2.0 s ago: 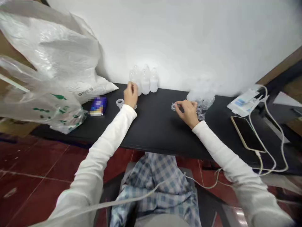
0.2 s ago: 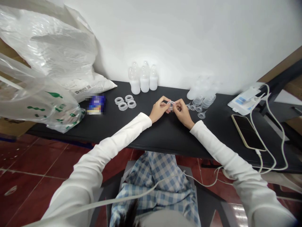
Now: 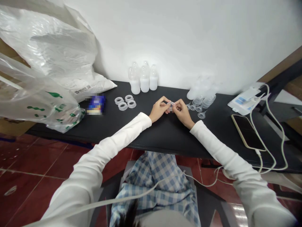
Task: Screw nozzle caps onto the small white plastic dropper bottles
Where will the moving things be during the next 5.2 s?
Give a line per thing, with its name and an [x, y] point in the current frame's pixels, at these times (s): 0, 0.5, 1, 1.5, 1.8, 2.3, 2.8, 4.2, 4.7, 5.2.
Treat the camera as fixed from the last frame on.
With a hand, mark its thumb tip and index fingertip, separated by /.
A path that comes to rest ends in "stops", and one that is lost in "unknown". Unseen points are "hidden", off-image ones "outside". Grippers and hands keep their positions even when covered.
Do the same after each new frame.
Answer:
left hand: [173, 104]/[169, 103] [174, 103]/[168, 104] [174, 104]/[171, 104] [173, 104]/[170, 103] [172, 106]/[170, 104] [169, 108]/[169, 106] [173, 106]/[170, 103] [170, 107]/[169, 104] [172, 107]/[170, 104] [173, 107]/[170, 105]

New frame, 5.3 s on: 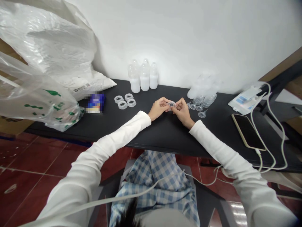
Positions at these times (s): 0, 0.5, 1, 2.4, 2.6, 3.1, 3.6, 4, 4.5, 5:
white plastic collar ring: [172, 105] [171, 106] [170, 102] [183, 97] [179, 97] [174, 101] [176, 103] [175, 102] [178, 104] [174, 101]
clear nozzle tip: [172, 105] [172, 106] [174, 99] [188, 98] [183, 98] [178, 102] [180, 104] [179, 104] [181, 104] [178, 103]
white plastic bottle: [192, 93] [192, 93] [192, 93] [168, 98] [166, 98] [164, 100] [165, 101] [164, 100] [167, 100] [164, 100]
left hand: [173, 106]/[170, 103] [173, 104]/[169, 104] [171, 101]/[170, 98] [167, 102]/[164, 96] [166, 100]/[161, 93] [163, 92]/[158, 98] [166, 96]/[162, 96] [164, 94]/[161, 96] [167, 101]/[165, 93] [163, 96]/[162, 94]
right hand: [169, 106]/[176, 105] [171, 103]/[175, 106] [177, 100]/[177, 98] [185, 97]/[186, 94] [181, 99]/[181, 95] [177, 104]/[176, 103] [179, 102]/[179, 95] [172, 109]/[175, 99] [179, 100]/[179, 109] [174, 106]/[176, 99]

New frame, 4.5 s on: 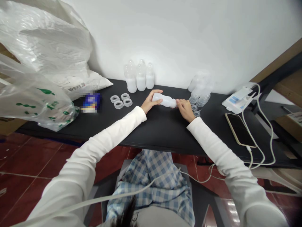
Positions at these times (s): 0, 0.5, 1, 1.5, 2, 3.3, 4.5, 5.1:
white plastic collar ring: [173, 103] [170, 101] [173, 103] [170, 105] [165, 96] [168, 102] [178, 106] [179, 104]
clear nozzle tip: [177, 104] [174, 102] [177, 103] [174, 107] [170, 96] [173, 103] [182, 106] [177, 96]
white plastic bottle: [163, 100] [160, 99] [163, 100] [160, 102] [154, 97] [157, 100] [165, 105] [168, 104]
clear dome cap: [193, 100] [193, 100] [193, 100] [193, 100] [193, 98] [175, 103] [184, 106] [183, 104]
left hand: [163, 100]/[161, 93] [159, 96]/[158, 94] [163, 103]/[161, 96] [157, 106]/[152, 100] [148, 100]/[148, 92] [152, 100]/[152, 94] [168, 102]/[163, 102] [169, 109]/[170, 99]
right hand: [175, 100]/[175, 108] [170, 106]/[171, 99] [174, 101]/[176, 104] [170, 105]/[172, 106] [193, 95]/[193, 93] [172, 106]/[174, 100] [187, 99]/[181, 102] [186, 96]/[181, 103]

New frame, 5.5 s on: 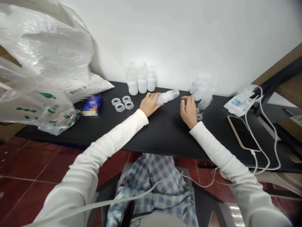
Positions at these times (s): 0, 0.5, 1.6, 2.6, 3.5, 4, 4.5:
white plastic collar ring: [170, 95] [148, 83] stops
white plastic bottle: [162, 98] [148, 91] stops
clear dome cap: [176, 93] [148, 77] stops
white plastic collar ring: [129, 105] [129, 105] hidden [167, 100] [169, 106] stops
clear nozzle tip: [184, 108] [184, 108] [181, 102] [172, 107] [170, 106] stops
left hand: [162, 104]/[160, 95] [150, 94]/[142, 83] [161, 108]/[163, 103] [165, 98]/[162, 99] [171, 105]/[166, 103] stops
right hand: [182, 101]/[180, 99] [187, 103]/[188, 105] [185, 106]/[179, 101] [176, 107]/[172, 107] [171, 106]/[173, 101] [171, 103]/[170, 103] [170, 103]/[172, 105]

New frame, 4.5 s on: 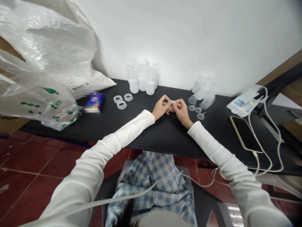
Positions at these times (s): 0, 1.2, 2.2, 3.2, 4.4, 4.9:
white plastic collar ring: [171, 105] [172, 104] [172, 105] [191, 99] [179, 98] [172, 103]
clear nozzle tip: [172, 105] [172, 104] [173, 105] [195, 100] [183, 98] [177, 104]
white plastic bottle: [200, 95] [200, 95] [200, 95] hidden [164, 100] [161, 104]
left hand: [174, 103]/[169, 103] [172, 105]/[171, 102] [174, 103]/[170, 103] [186, 97]/[184, 90] [166, 105]/[164, 96] [161, 95]/[159, 101]
right hand: [172, 102]/[174, 104] [171, 103]/[175, 103] [172, 102]/[176, 104] [197, 96]/[195, 101] [182, 99]/[182, 97] [175, 106]/[175, 104]

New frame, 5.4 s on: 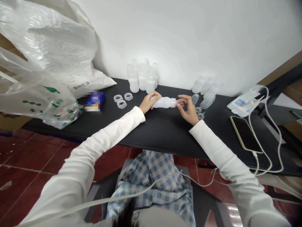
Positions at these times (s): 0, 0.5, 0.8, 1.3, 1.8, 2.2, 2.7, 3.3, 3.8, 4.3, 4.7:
white plastic collar ring: [173, 103] [177, 103] [177, 104] [179, 104] [172, 98] [171, 98] [172, 98] [177, 106] [177, 107] [171, 100] [142, 82]
white plastic bottle: [162, 102] [165, 102] [165, 103] [169, 104] [162, 99] [161, 100] [162, 99] [164, 106] [166, 107] [162, 100] [142, 90]
clear dome cap: [194, 99] [194, 99] [194, 99] [194, 99] [194, 99] [193, 101] [180, 97] [184, 106] [181, 107] [177, 100] [142, 76]
left hand: [163, 95]/[161, 98] [167, 107]/[168, 97] [167, 109]/[168, 98] [165, 108]/[171, 101] [164, 103]/[161, 95] [163, 103]/[161, 96] [164, 103]/[162, 95] [165, 95]/[162, 105] [169, 99]/[164, 105] [165, 106]/[161, 97] [146, 92]/[137, 87]
right hand: [176, 104]/[178, 97] [178, 102]/[177, 98] [174, 109]/[176, 102] [177, 107]/[177, 105] [191, 98]/[192, 95] [193, 102]/[192, 95] [182, 99]/[184, 95] [181, 101]/[182, 102] [182, 98]/[180, 104] [184, 99]/[179, 100] [183, 104]/[184, 107]

